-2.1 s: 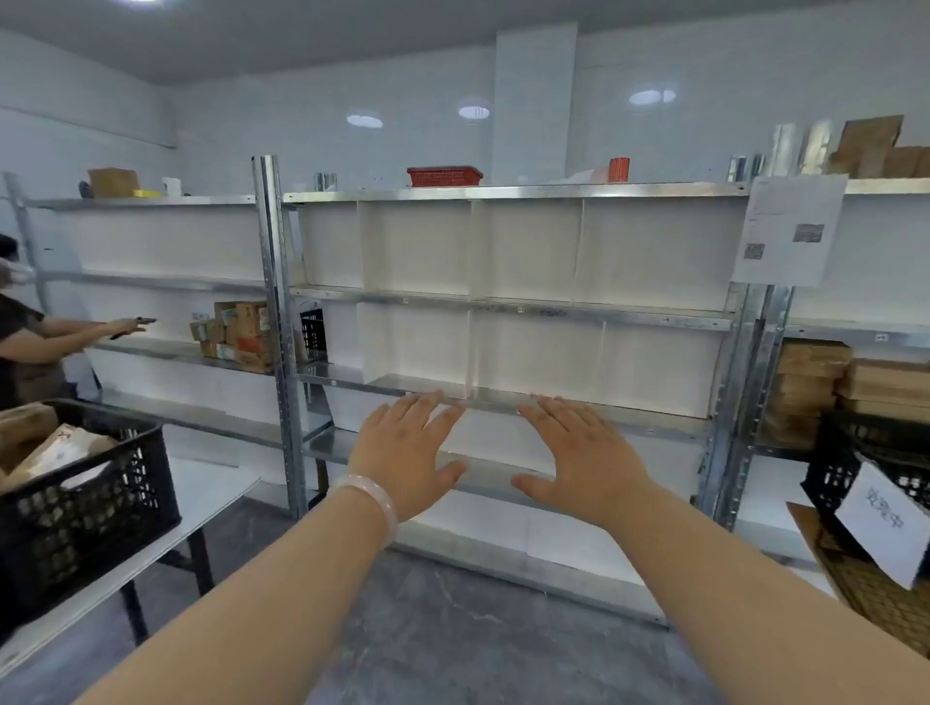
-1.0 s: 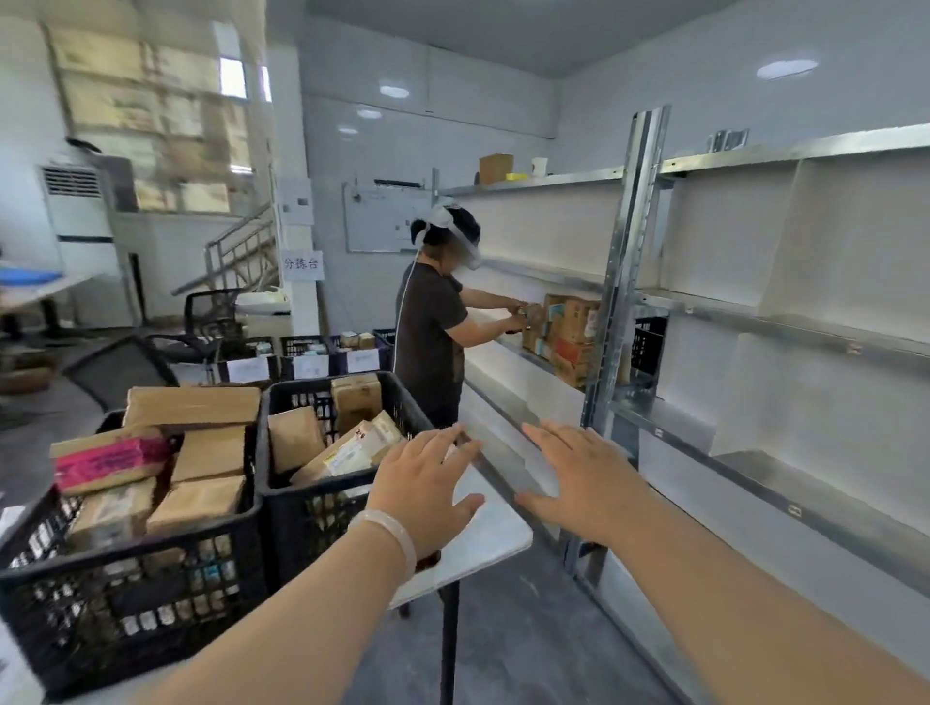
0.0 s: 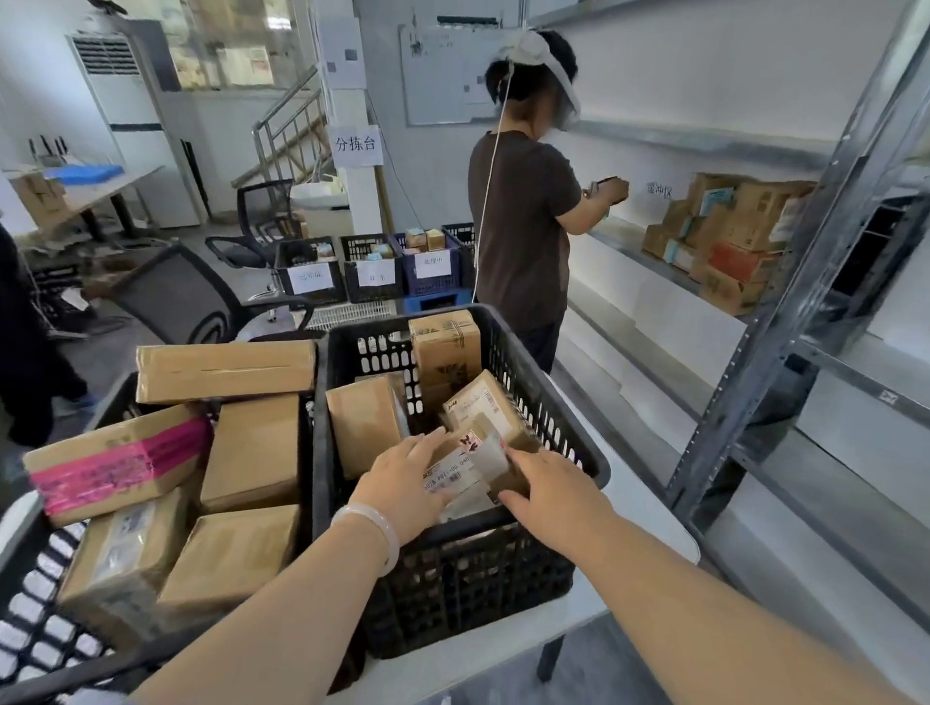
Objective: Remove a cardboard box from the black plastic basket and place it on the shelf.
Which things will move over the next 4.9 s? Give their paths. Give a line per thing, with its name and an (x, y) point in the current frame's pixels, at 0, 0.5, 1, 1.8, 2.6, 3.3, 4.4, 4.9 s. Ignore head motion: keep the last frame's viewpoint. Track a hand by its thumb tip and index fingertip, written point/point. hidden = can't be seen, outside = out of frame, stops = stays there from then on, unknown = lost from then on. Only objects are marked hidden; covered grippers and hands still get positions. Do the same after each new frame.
cardboard box with red-printed tape: (468, 465) (449, 467) (456, 396) (918, 376) hidden hidden hidden hidden
left hand: (452, 484)/(440, 422) (432, 478)/(424, 430) (429, 403)/(414, 375) (874, 435)/(880, 317) unknown
right hand: (494, 489)/(501, 437) (484, 454)/(494, 414) (474, 394)/(509, 341) (898, 430)/outside unknown

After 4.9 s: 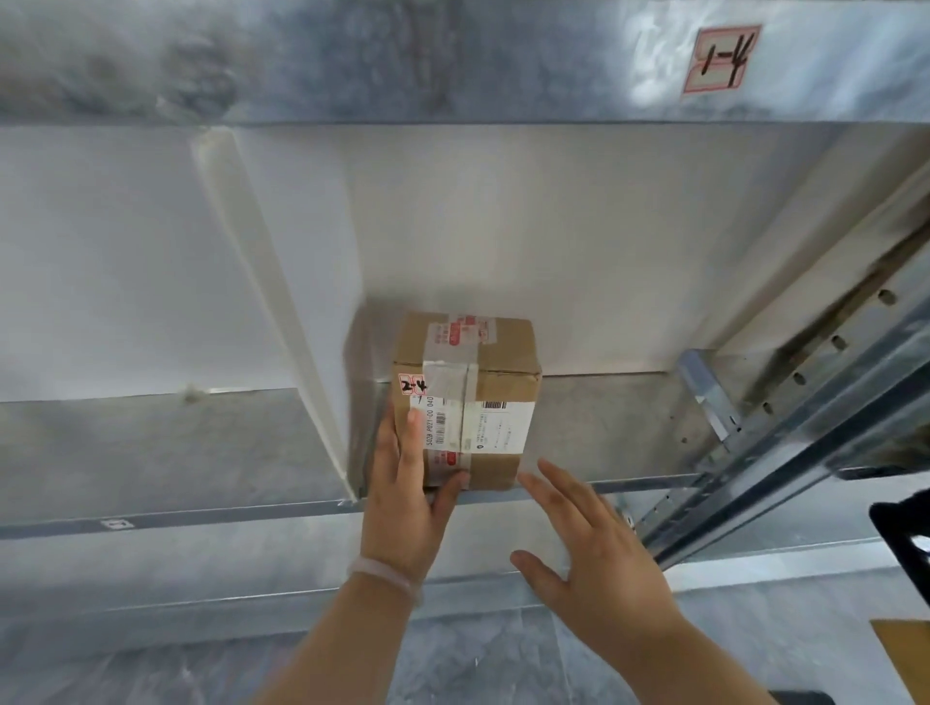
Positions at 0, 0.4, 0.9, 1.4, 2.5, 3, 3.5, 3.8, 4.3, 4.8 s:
cardboard box with red-printed tape: (466, 400) (467, 404) (460, 441) stops
left hand: (462, 469)/(412, 399) (467, 473)/(413, 412) (465, 537)/(409, 459) outside unknown
right hand: (515, 557)/(527, 464) (509, 561)/(521, 473) (502, 587)/(509, 497) outside unknown

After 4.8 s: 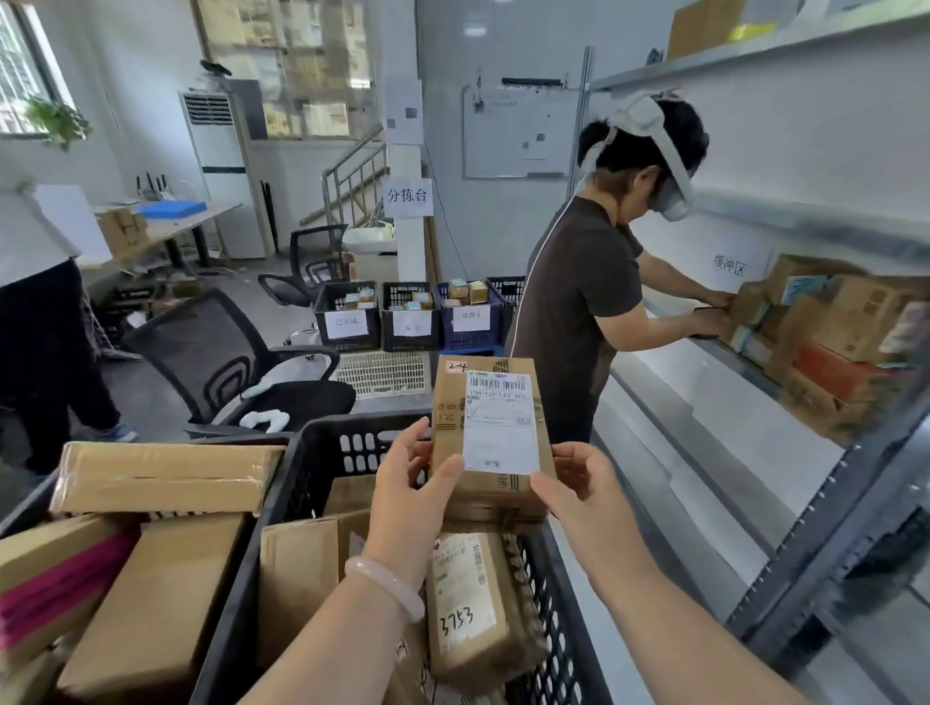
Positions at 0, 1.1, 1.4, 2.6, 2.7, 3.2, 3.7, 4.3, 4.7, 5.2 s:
cardboard box with black print and 2-4 sticker: (491, 439) outside hidden hidden hidden hidden hidden hidden hidden hidden
left hand: (459, 453)/(436, 418) outside unknown
right hand: (526, 471)/(548, 448) outside unknown

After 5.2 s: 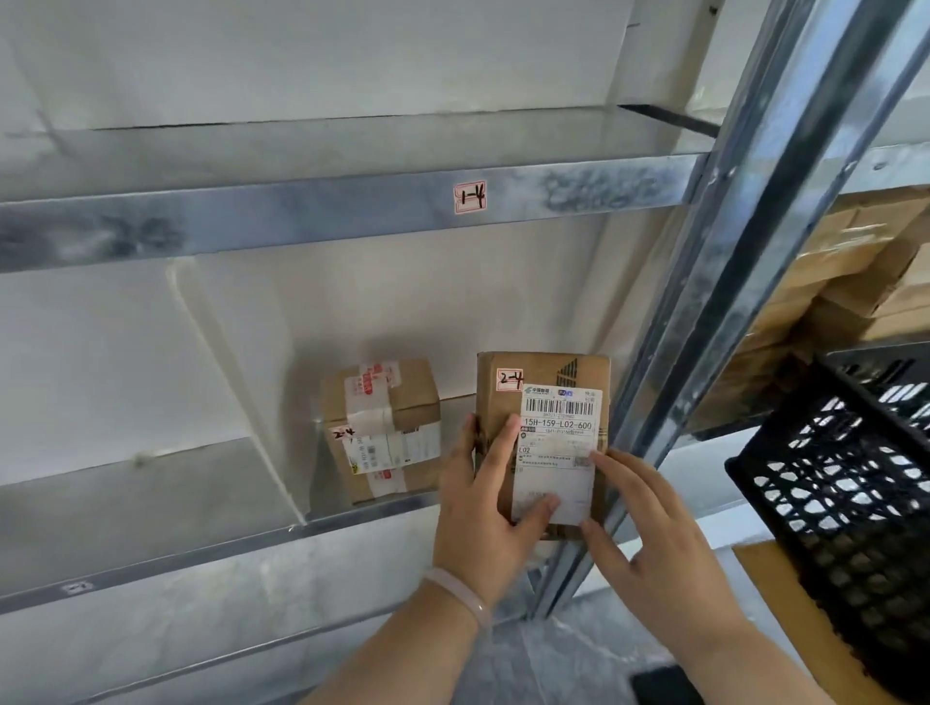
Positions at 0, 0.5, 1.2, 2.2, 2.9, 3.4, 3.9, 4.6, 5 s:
cardboard box with black print and 2-4 sticker: (542, 443) (537, 388) (538, 385) (531, 413) hidden hidden hidden hidden hidden
left hand: (555, 496)/(511, 412) (543, 434)/(507, 374) (536, 450)/(468, 397) (378, 585)/(337, 526) unknown
right hand: (587, 527)/(591, 456) (573, 491)/(575, 435) (575, 495)/(578, 444) (409, 610)/(403, 520) unknown

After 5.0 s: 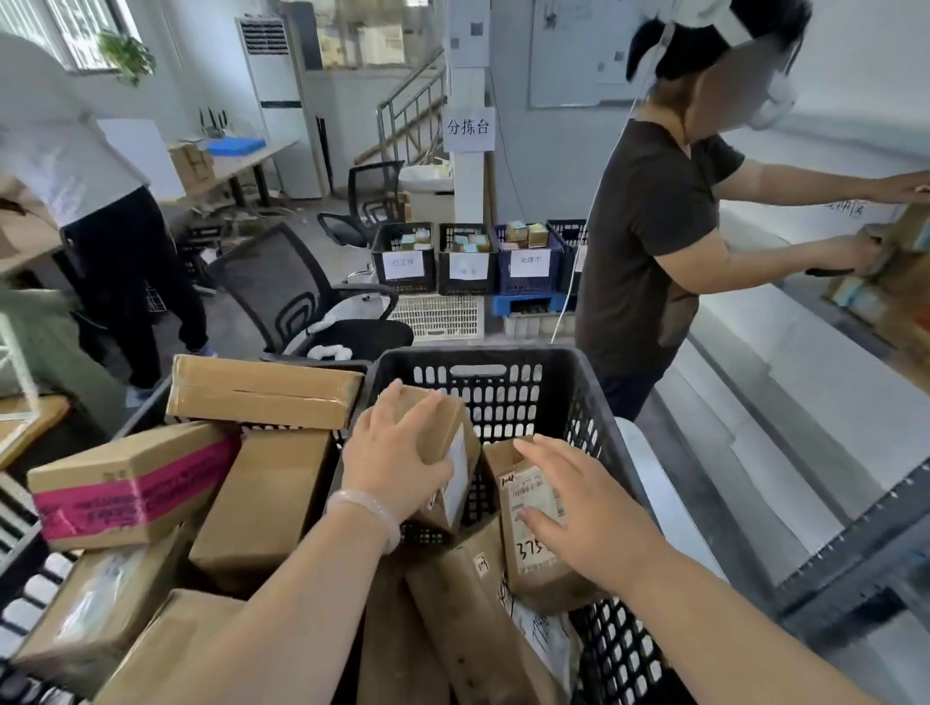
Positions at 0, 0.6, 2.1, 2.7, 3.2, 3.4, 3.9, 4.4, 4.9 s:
cardboard box with leaf print and 2-2 sticker: (429, 455) (503, 473) outside hidden hidden outside outside outside outside
left hand: (449, 460)/(439, 390) (493, 414)/(520, 335) outside unknown
right hand: (519, 504)/(514, 436) (532, 466)/(536, 408) unknown

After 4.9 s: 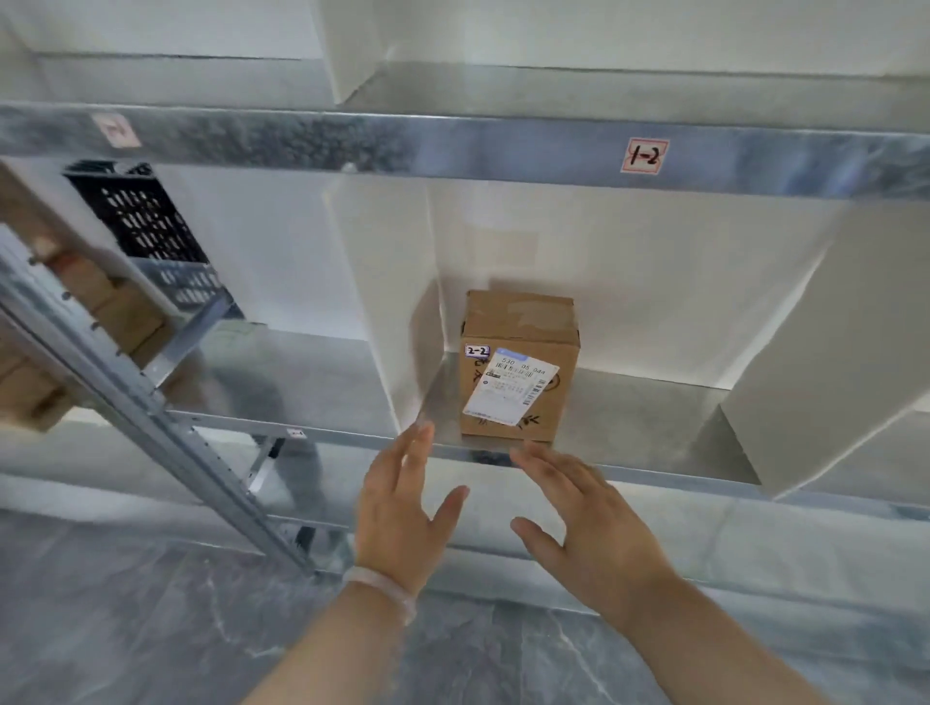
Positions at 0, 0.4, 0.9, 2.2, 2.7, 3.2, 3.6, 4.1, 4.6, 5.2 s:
left hand: (461, 492)/(426, 427) outside unknown
right hand: (514, 518)/(516, 446) outside unknown

